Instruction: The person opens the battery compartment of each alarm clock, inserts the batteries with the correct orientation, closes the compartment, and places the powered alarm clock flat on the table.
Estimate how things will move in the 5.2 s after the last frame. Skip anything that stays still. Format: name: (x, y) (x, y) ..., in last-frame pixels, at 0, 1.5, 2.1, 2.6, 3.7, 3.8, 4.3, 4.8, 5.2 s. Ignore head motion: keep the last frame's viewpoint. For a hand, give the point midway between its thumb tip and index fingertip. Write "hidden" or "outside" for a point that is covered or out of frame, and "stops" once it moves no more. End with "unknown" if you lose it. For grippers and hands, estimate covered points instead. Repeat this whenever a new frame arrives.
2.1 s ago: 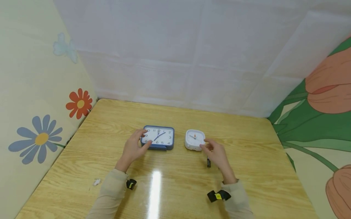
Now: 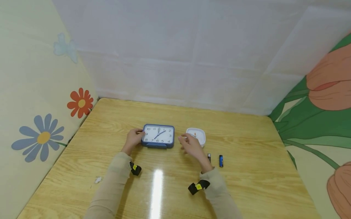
blue rectangular alarm clock: (158, 136) (158, 136) (157, 136) (156, 134) (160, 133) (160, 133) (161, 132) stops
left hand: (144, 132) (144, 132) (143, 132) (142, 131) (146, 133) (146, 133) (149, 134) (153, 135) (153, 135)
right hand: (181, 138) (173, 135) (173, 133) (172, 131) (172, 126) (172, 126) (172, 123) (170, 121) (168, 121)

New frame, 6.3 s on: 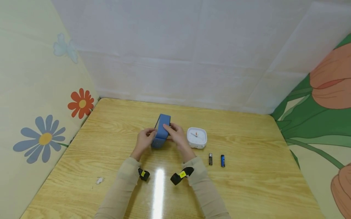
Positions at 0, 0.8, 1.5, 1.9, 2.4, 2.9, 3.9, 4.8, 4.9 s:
left hand: (157, 131) (155, 125) (157, 123) (156, 123) (156, 123) (155, 124) (149, 127) (144, 128) (144, 128)
right hand: (166, 124) (163, 124) (163, 124) (163, 124) (164, 124) (163, 125) (162, 134) (166, 137) (167, 137)

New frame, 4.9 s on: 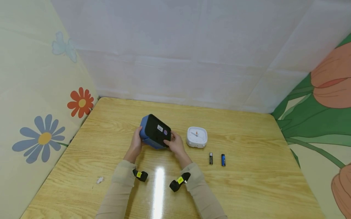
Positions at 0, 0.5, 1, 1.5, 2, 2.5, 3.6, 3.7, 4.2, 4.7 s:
left hand: (145, 127) (146, 128) (142, 125) (142, 128) (141, 129) (144, 132) stops
right hand: (168, 136) (172, 138) (173, 138) (174, 138) (175, 137) (174, 137) (168, 136) (166, 136) (158, 139) (158, 141)

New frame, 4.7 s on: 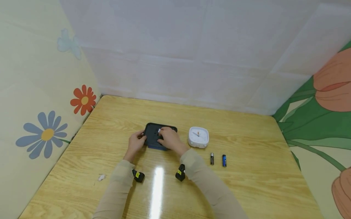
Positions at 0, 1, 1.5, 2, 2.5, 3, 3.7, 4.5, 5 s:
black battery compartment cover: hidden hidden hidden hidden hidden hidden (158, 134) (159, 136) (164, 139)
right hand: (159, 140) (157, 139) (157, 139) (158, 139) (157, 138) (159, 138) (160, 135) (162, 139) (168, 141)

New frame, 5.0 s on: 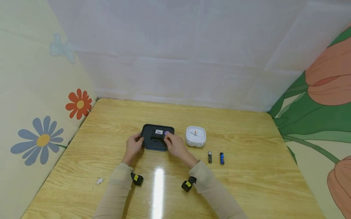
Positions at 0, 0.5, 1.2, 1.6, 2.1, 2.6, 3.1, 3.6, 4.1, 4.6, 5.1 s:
black battery compartment cover: (161, 140) (167, 143) (176, 147) (180, 150) (183, 155) (183, 157) (182, 158) stops
right hand: (166, 142) (171, 143) (179, 146) (183, 149) (185, 155) (187, 158) (184, 162) (185, 161) (190, 158) (202, 153) (210, 156)

